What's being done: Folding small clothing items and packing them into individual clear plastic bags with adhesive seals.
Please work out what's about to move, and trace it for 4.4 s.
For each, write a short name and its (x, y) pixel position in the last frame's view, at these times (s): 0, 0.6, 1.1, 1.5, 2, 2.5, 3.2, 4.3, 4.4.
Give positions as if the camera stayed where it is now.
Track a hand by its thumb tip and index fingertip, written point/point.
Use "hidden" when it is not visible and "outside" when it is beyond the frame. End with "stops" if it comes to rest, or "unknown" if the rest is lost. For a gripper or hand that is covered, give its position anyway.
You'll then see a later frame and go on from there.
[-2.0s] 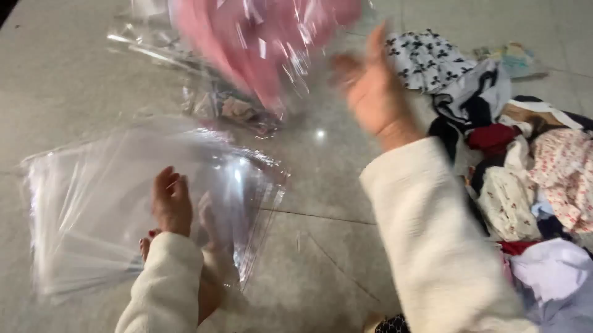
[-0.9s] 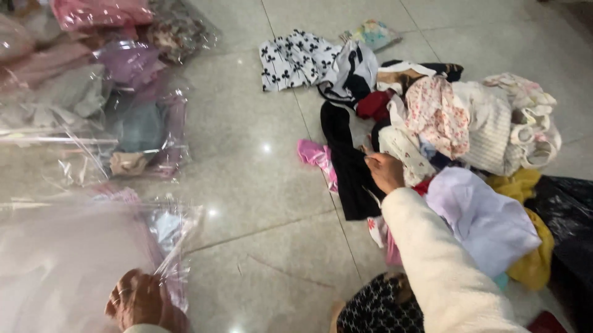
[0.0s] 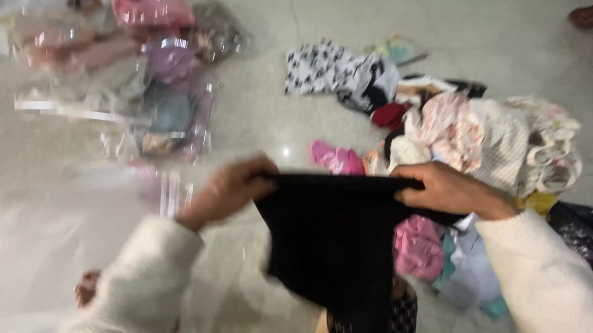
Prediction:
black leggings with pink bunny: (334, 236) (95, 193) (197, 246) (195, 273) (268, 245) (271, 238) (281, 191) (282, 250) (276, 243)
left hand: (273, 185)/(277, 178) (97, 126)/(106, 124) (177, 197)/(206, 195) (163, 255)/(216, 232) (194, 212)/(194, 195) (110, 259)/(102, 273) (196, 174)/(201, 161) (204, 274)/(213, 266) (201, 265)/(209, 257)
right hand: (397, 194)/(392, 191) (273, 238)/(275, 239) (497, 231)/(483, 202) (257, 287)/(254, 287) (331, 189)/(326, 183) (346, 282)/(335, 257) (393, 174)/(389, 166) (347, 211)/(346, 215) (336, 193)/(335, 195)

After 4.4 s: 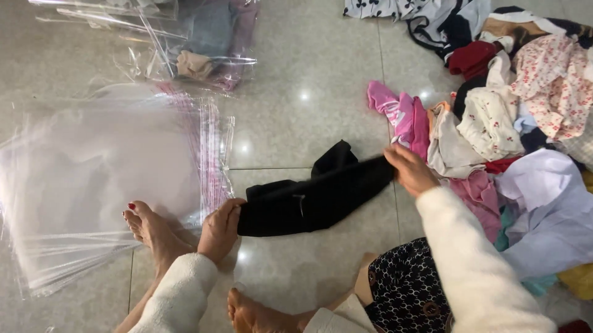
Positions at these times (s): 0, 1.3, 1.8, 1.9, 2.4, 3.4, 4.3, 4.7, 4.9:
black leggings with pink bunny: (315, 196) (328, 197) (328, 193) (314, 198) (286, 209) (316, 208) (292, 214) (268, 186) (244, 183)
clear plastic bag: hidden hidden hidden hidden (117, 175) (155, 177) (217, 172) (244, 177) (264, 175)
left hand: (237, 209)/(245, 202) (316, 192)/(311, 187) (286, 226)/(287, 221) (275, 301)/(285, 280) (209, 178)/(187, 175) (204, 195)/(215, 165) (268, 235)/(287, 207) (286, 249)/(319, 223) (278, 247)/(313, 208)
right hand: (391, 150)/(388, 153) (374, 176)/(383, 168) (376, 171)/(386, 167) (355, 181)/(358, 171) (283, 215)/(285, 194) (308, 197)/(323, 172) (304, 185)/(298, 191) (292, 170)/(270, 177) (269, 162)/(236, 176)

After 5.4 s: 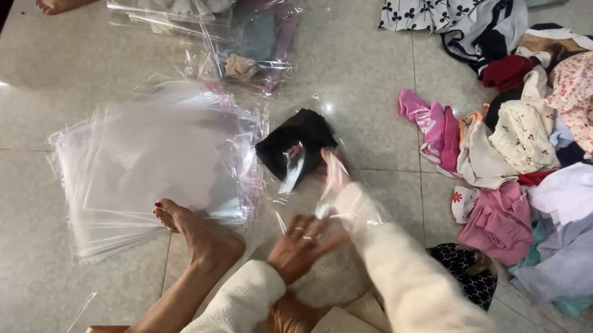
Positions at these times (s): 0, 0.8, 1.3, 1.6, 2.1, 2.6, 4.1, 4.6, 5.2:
black leggings with pink bunny: (295, 148) (312, 121) (319, 117) stops
clear plastic bag: (306, 171) (318, 161) (316, 162) (320, 162) (324, 160) (324, 159) (326, 160) (331, 159) (333, 158)
left hand: (306, 235)/(347, 233) (276, 211)/(280, 190) (249, 230)/(244, 230) (235, 227)/(236, 231) (285, 250)/(281, 241) (289, 246)/(292, 245) (311, 241)/(315, 243) (322, 241)/(325, 238) (325, 240)/(326, 239)
right hand: (313, 175)/(325, 145) (357, 142)/(361, 144) (309, 254)/(310, 257) (287, 251)/(286, 250) (292, 248)/(289, 246) (295, 247)/(291, 243) (319, 249)/(317, 251) (322, 244)/(323, 246) (330, 246)/(327, 250)

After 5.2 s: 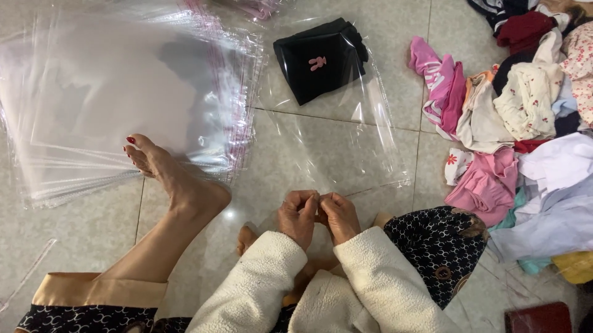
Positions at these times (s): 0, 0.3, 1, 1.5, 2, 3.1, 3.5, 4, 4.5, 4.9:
clear plastic bag: (331, 109) (327, 108) (325, 108) (316, 112) (315, 113) (310, 115) (311, 116) (315, 113) (313, 116) (309, 117)
left hand: (315, 197)/(316, 196) (294, 183)/(297, 186) (298, 189)/(303, 191) (295, 196)/(294, 192) (280, 194)/(280, 191) (274, 195)/(277, 194) (274, 195)/(275, 196) (273, 193)/(275, 192) (271, 198)/(270, 191) (263, 200)/(262, 198)
right hand: (320, 203)/(316, 207) (350, 193)/(351, 196) (310, 196)/(310, 189) (294, 186)/(294, 189) (281, 188)/(277, 189) (283, 191)/(284, 197) (283, 188)/(284, 198) (305, 173)/(303, 178) (276, 193)/(276, 195) (268, 196)/(269, 203)

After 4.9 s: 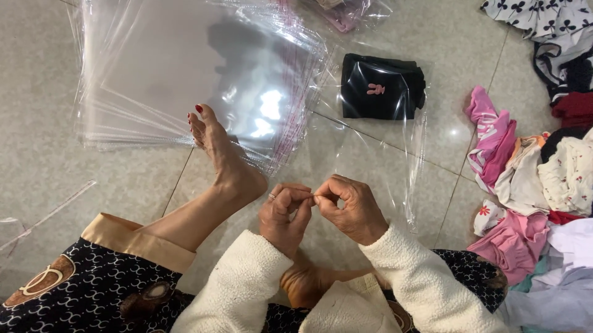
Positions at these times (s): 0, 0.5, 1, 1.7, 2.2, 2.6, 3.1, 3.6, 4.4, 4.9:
black leggings with pink bunny: (382, 88) (382, 88) (382, 88) (382, 88) (382, 88) (382, 88) (382, 88) (384, 115) (373, 147) (369, 153)
clear plastic bag: (369, 134) (370, 134) (368, 134) (366, 135) (365, 140) (365, 140) (351, 147) (355, 150) (355, 155) (352, 159)
left hand: (309, 199)/(309, 197) (304, 193)/(306, 195) (311, 197)/(311, 198) (313, 194)/(316, 196) (277, 187)/(274, 191) (247, 133)/(253, 115) (288, 157)/(308, 150) (287, 144)/(292, 144) (296, 132)/(290, 140) (372, 157)/(390, 129)

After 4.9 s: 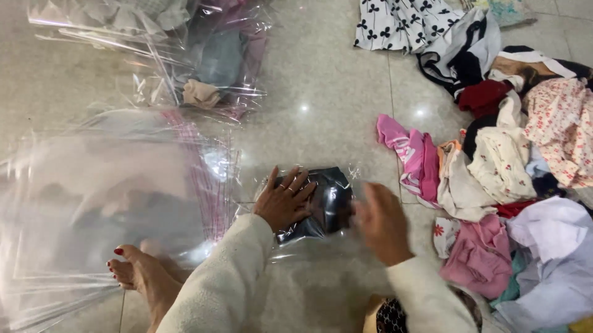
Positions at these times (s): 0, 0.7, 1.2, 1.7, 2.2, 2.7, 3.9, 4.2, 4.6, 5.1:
black leggings with pink bunny: (315, 203) (294, 210) outside outside stops
clear plastic bag: (306, 211) (296, 219) outside (139, 1) stops
clear plastic bag: hidden (108, 210) (108, 210) (158, 196) (238, 227) (283, 232) (286, 222) (172, 177) (135, 207) (135, 207)
cream cherry-print garment: (501, 164) (501, 164) (501, 164) (501, 164) (501, 164) (501, 164) (499, 157) (495, 162) (517, 245) (413, 289)
left hand: (312, 215)/(317, 183) (258, 193)/(246, 169) (196, 198)/(176, 192) (192, 186)/(193, 191) (289, 245)/(261, 223) (266, 219)/(261, 215) (276, 239)/(314, 228) (216, 220)/(228, 202) (452, 256)/(480, 167) (281, 211)/(280, 209)
right hand: (354, 204)/(362, 182) (326, 195)/(323, 186) (314, 27)/(319, 28) (326, 217)/(320, 205) (291, 217)/(293, 220) (333, 221)/(331, 230) (510, 164)/(502, 163) (514, 170)/(514, 165) (558, 184)/(522, 170) (550, 234)/(516, 223)

